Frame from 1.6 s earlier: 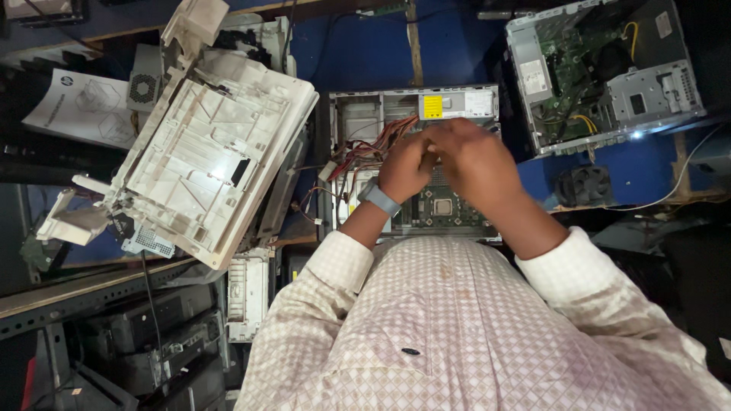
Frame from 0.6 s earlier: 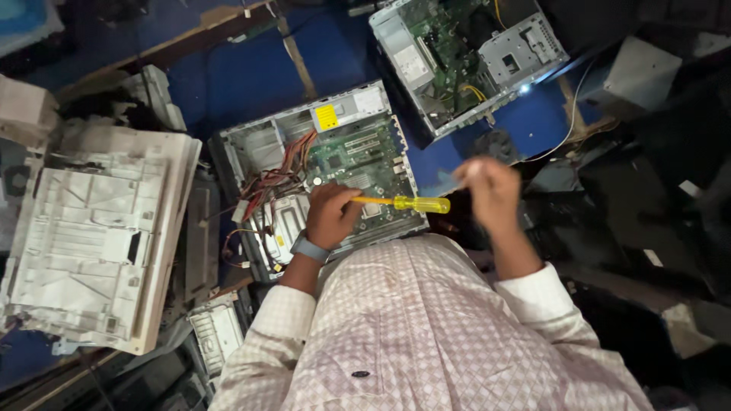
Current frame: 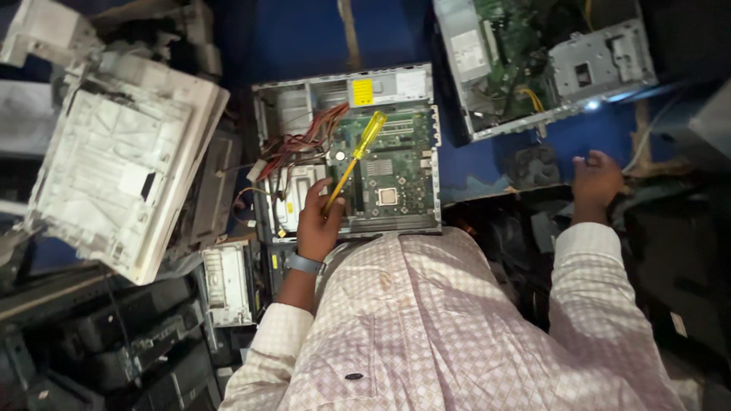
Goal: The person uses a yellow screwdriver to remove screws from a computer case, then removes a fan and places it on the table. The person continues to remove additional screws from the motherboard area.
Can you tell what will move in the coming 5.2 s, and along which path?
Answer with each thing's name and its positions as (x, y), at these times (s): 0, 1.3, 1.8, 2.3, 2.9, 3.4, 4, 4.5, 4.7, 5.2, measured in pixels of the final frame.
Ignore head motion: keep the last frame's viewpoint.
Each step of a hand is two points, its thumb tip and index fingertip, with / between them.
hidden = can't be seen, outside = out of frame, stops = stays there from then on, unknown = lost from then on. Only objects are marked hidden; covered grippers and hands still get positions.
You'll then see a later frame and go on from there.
yellow screwdriver: (355, 158) (396, 241) (387, 246) (365, 255) (395, 261) (399, 245) (378, 244) (382, 245) (377, 240) (377, 237)
left hand: (340, 203)/(329, 181) (342, 249)/(346, 242) (349, 257)/(351, 254) (343, 256)/(347, 253) (278, 209)/(279, 199) (283, 206)/(287, 198) (289, 205)/(295, 195) (294, 205)/(299, 195) (295, 206)/(299, 195) (290, 197)/(295, 190)
right hand: (575, 149)/(593, 142) (353, 253)/(350, 243) (344, 258)/(345, 242) (372, 260)/(393, 264) (418, 281)/(429, 287) (423, 272)/(433, 276) (406, 270)/(413, 275) (408, 274)/(414, 271) (408, 270)/(418, 257) (408, 268)/(416, 255)

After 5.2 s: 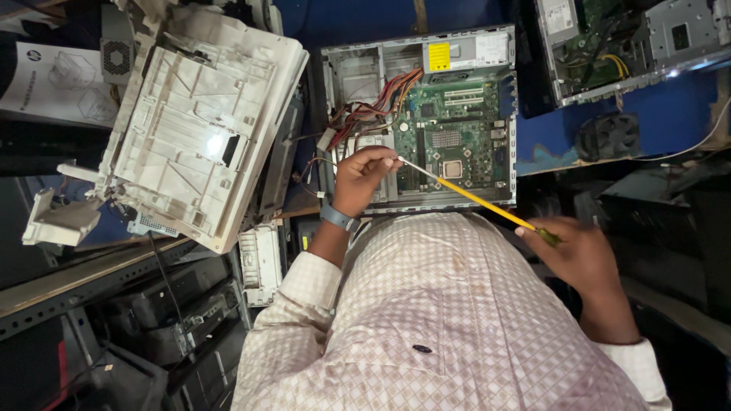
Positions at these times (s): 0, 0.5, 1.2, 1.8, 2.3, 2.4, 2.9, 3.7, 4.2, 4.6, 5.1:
yellow screwdriver: (484, 203) (481, 203) (493, 198) (565, 186) (567, 112) (561, 109) (559, 108) (554, 110) (561, 113) (571, 101) (587, 105)
left hand: (389, 161)/(393, 154) (388, 163)/(393, 155) (385, 161)/(389, 153) (443, 174)/(451, 153) (413, 173)/(420, 157) (418, 178)/(423, 161) (422, 182)/(425, 168) (421, 180)/(425, 167) (464, 150)/(463, 128) (548, 117)/(556, 99) (571, 125)/(577, 104)
right hand: (522, 235)/(529, 222) (518, 233)/(526, 221) (542, 232)/(552, 209) (603, 204)/(620, 179) (579, 116)/(598, 97) (577, 114)/(589, 97) (564, 110)/(577, 90) (557, 115)/(569, 97) (535, 102)/(579, 110) (536, 94)/(583, 98) (560, 109)/(595, 96)

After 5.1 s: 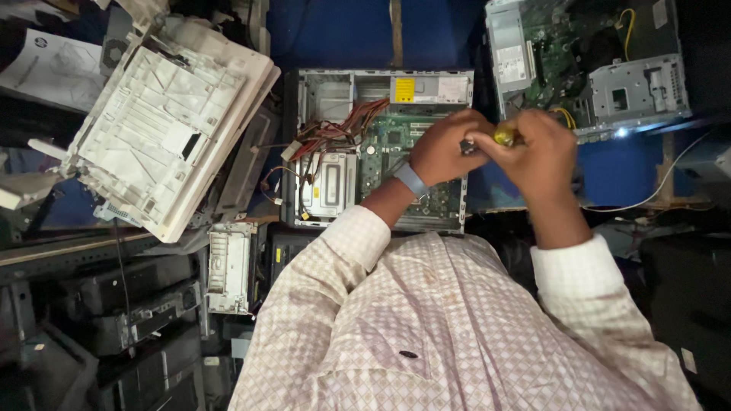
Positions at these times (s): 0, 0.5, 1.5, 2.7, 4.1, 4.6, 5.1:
yellow screwdriver: (498, 137) (490, 137) (481, 131) (481, 135) (496, 176) (395, 126) (371, 146)
black cooling fan with heatsink: (541, 167) (541, 167) (541, 167) (541, 167) (541, 167) (541, 167) (555, 161)
left hand: (488, 155)/(492, 136) (485, 163)/(493, 135) (476, 143)/(489, 110) (475, 147)/(479, 129) (429, 182)/(446, 170) (364, 168)/(361, 150) (352, 190)/(345, 172)
right hand: (473, 137)/(502, 129) (473, 144)/(497, 124) (483, 144)/(488, 118) (475, 146)/(479, 119) (547, 191)/(550, 176) (534, 183)/(586, 169) (532, 177)/(559, 163)

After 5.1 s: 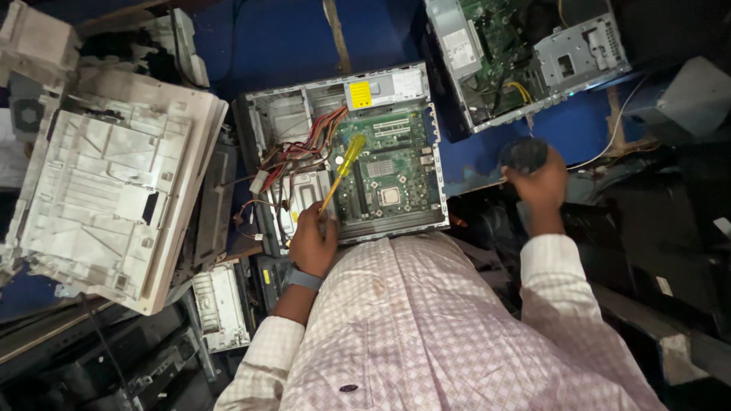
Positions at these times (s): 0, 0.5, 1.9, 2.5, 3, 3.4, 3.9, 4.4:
yellow screwdriver: (343, 170) (343, 172) (320, 152) (358, 170) (354, 167) (348, 159) stops
black cooling fan with heatsink: (525, 156) (523, 196) (380, 205) (389, 198) (385, 195) stops
left hand: (332, 219)/(321, 201) (336, 216)/(324, 200) (340, 222)/(332, 190) (347, 213)/(342, 208) (341, 206)/(340, 207) (343, 197)/(339, 196) stops
right hand: (504, 170)/(527, 153) (517, 215)/(537, 179) (387, 228)/(378, 187) (394, 219)/(386, 178) (388, 216)/(380, 175) (389, 214)/(382, 174) (386, 217)/(379, 174) (384, 217)/(379, 174)

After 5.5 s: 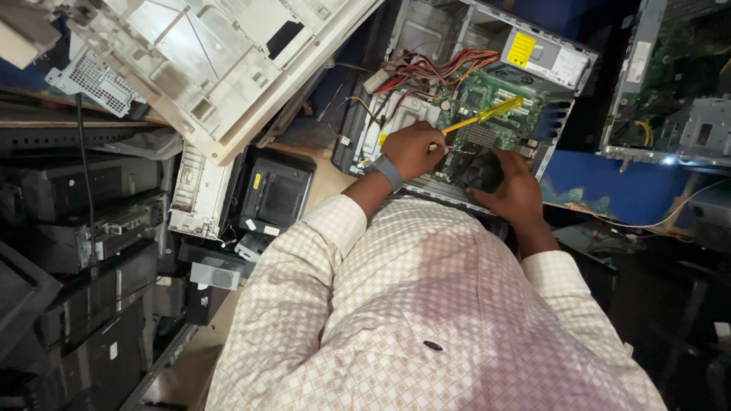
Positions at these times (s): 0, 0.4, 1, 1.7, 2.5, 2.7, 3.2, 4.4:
yellow screwdriver: (479, 116) (479, 118) (481, 118) (478, 112) (631, 181) (670, 197) (609, 187) (574, 182)
black cooling fan with heatsink: (477, 170) (477, 170) (478, 171) (481, 169) (490, 194) stops
left hand: (444, 151)/(440, 150) (444, 152)/(439, 151) (445, 152)/(441, 151) (443, 153)/(444, 141) (554, 184)/(568, 170) (594, 191)/(607, 178) (566, 190)/(574, 181) (545, 195)/(554, 178)
right hand: (470, 192)/(494, 148) (470, 195)/(495, 150) (472, 195)/(496, 152) (481, 186)/(514, 150) (666, 188)/(672, 167) (709, 207)/(727, 185) (639, 209)/(658, 183) (584, 196)/(614, 194)

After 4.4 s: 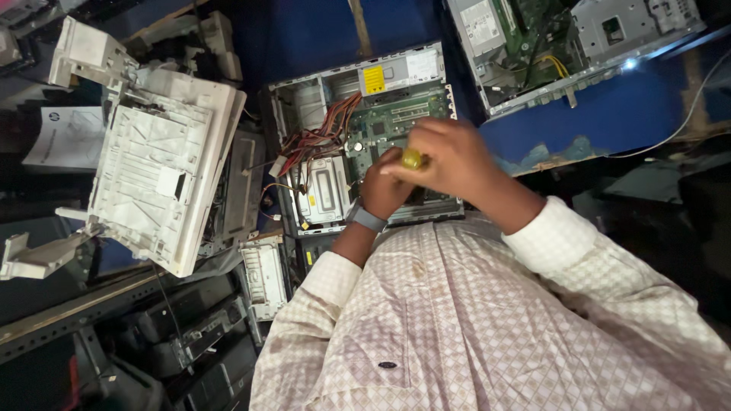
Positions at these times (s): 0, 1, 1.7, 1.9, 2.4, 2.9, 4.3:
yellow screwdriver: (410, 160) (412, 154) (414, 148) (410, 153) (425, 151) (392, 183) (367, 207)
left hand: (420, 175)/(416, 159) (413, 173)/(421, 158) (417, 171)/(416, 158) (415, 168)/(415, 163) (417, 174)/(417, 164) (378, 191)/(381, 179) (373, 214)/(378, 201)
right hand: (391, 175)/(420, 157) (400, 176)/(388, 137) (398, 166)/(405, 136) (388, 163)/(418, 149) (393, 164)/(417, 144) (360, 202)/(362, 177) (347, 224)/(342, 200)

